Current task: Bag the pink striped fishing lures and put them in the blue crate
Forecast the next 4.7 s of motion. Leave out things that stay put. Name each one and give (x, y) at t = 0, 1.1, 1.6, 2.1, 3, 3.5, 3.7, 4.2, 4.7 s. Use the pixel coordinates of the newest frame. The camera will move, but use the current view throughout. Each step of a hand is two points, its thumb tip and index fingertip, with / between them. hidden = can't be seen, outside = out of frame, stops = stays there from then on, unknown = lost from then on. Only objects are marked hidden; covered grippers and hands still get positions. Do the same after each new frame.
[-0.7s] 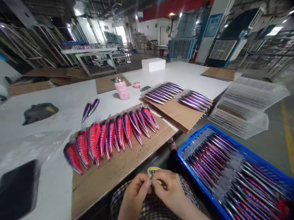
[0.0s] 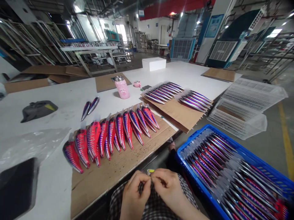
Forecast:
roll of masking tape: (151, 173) (164, 124) stops
pink striped fishing lure: (192, 106) (193, 102) (169, 133) (123, 192) (132, 203) stops
right hand: (155, 178)/(151, 184) (186, 107)/(186, 103) unknown

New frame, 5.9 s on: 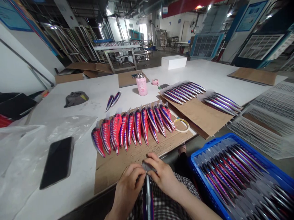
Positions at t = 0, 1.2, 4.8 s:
right hand: (151, 171)/(144, 166) (150, 170)/(145, 173) unknown

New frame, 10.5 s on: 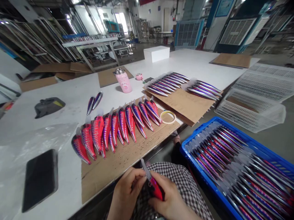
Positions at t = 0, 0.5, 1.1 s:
left hand: (144, 176)/(146, 178) (143, 176)/(142, 184) (141, 174)/(141, 176)

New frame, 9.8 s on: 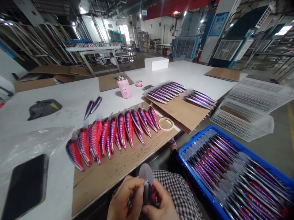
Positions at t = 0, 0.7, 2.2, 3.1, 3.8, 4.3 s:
pink striped fishing lure: (150, 193) (150, 187) (150, 189) stops
left hand: (140, 187)/(142, 185) (139, 177)/(138, 172) (138, 180)/(139, 176) (139, 181)/(139, 177) (139, 182)/(139, 179) (139, 182)/(139, 180)
right hand: (142, 213)/(145, 179) (148, 204)/(148, 176) (151, 203)/(149, 178) (150, 207)/(148, 179) (151, 208)/(148, 180) (150, 209)/(147, 180)

